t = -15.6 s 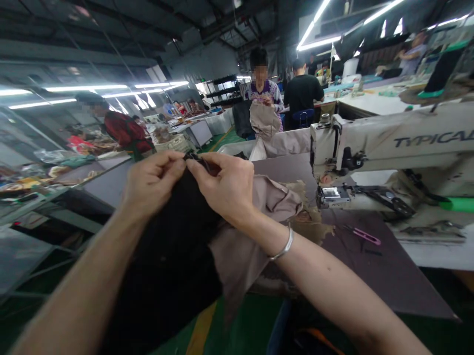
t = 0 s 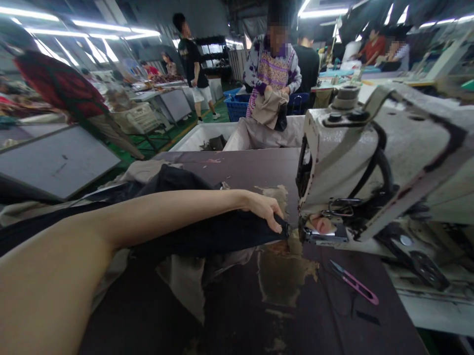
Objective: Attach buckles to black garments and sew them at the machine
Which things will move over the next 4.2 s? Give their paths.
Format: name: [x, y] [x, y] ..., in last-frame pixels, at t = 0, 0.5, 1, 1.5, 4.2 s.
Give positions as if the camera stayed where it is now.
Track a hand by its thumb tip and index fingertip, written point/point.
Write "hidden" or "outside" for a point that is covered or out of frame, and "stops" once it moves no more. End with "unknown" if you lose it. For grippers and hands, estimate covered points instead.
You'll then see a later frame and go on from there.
black garment with beige lining: [204, 232] [175, 258] [159, 277] [176, 259] [187, 344]
left hand: [279, 239]/[278, 237] [255, 290]/[257, 281] [259, 299]/[259, 288] [275, 276]/[276, 262] [115, 36]/outside

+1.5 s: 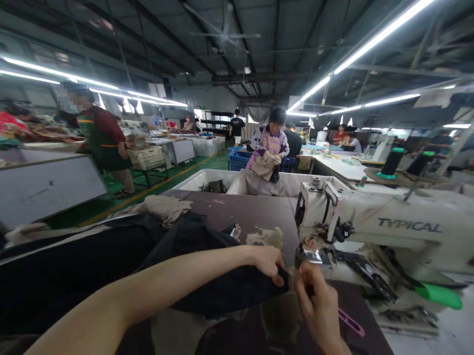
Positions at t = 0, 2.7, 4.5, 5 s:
black garment with beige lining: [204, 276] [253, 287] outside outside
left hand: [283, 292]/[282, 285] [246, 158]/[248, 148] [198, 288]/[183, 326] outside
right hand: [299, 274]/[302, 272] outside outside outside

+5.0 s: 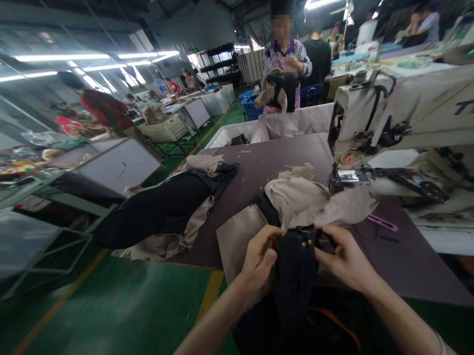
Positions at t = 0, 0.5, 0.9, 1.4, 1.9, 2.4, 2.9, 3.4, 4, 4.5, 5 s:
black garment with beige lining: [290, 247] [307, 255] [301, 254] [298, 243] [306, 246] [313, 252] [316, 251] [314, 253] [312, 255] [309, 255] [308, 256]
left hand: [278, 249]/[284, 242] [303, 254]/[308, 251] [289, 224]/[284, 249] [264, 215]/[275, 237] [267, 229]/[281, 240] [303, 251]/[301, 250] [310, 265]/[312, 259] [307, 241]/[318, 242] [312, 247]/[311, 250] [314, 247]/[316, 247] [317, 242]/[321, 237]
right hand: [311, 248]/[311, 243] [318, 268]/[321, 266] [315, 265]/[318, 269] [313, 260]/[309, 238] [333, 252]/[320, 250] [331, 260]/[331, 240] [346, 261]/[347, 259] [347, 246]/[338, 238] [340, 248]/[332, 245] [343, 241]/[333, 240] [348, 239]/[342, 240]

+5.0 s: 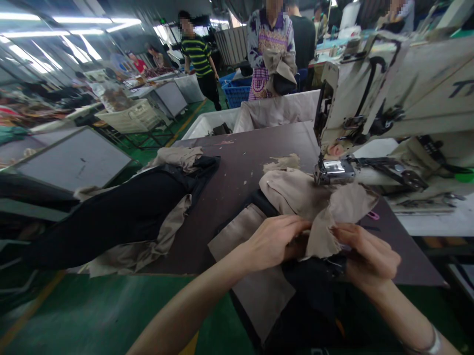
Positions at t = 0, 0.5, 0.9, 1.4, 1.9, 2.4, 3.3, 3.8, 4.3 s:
black garment with beige lining: [295, 260] [293, 257] [296, 256] [293, 249] [294, 259] [293, 257] [291, 256] [292, 260] [293, 263]
left hand: [305, 243]/[308, 237] [308, 246]/[306, 243] [303, 242]/[306, 235] [258, 222]/[264, 226] [271, 246]/[282, 227] [280, 249]/[295, 250] [281, 258]/[294, 264] [285, 269]/[304, 269] [315, 305]/[311, 271]
right hand: [337, 239]/[330, 242] [330, 243]/[325, 247] [333, 247]/[327, 250] [339, 241]/[334, 233] [323, 266]/[321, 257] [335, 263]/[324, 245] [326, 260]/[315, 262] [329, 260]/[316, 257] [335, 267]/[325, 270]

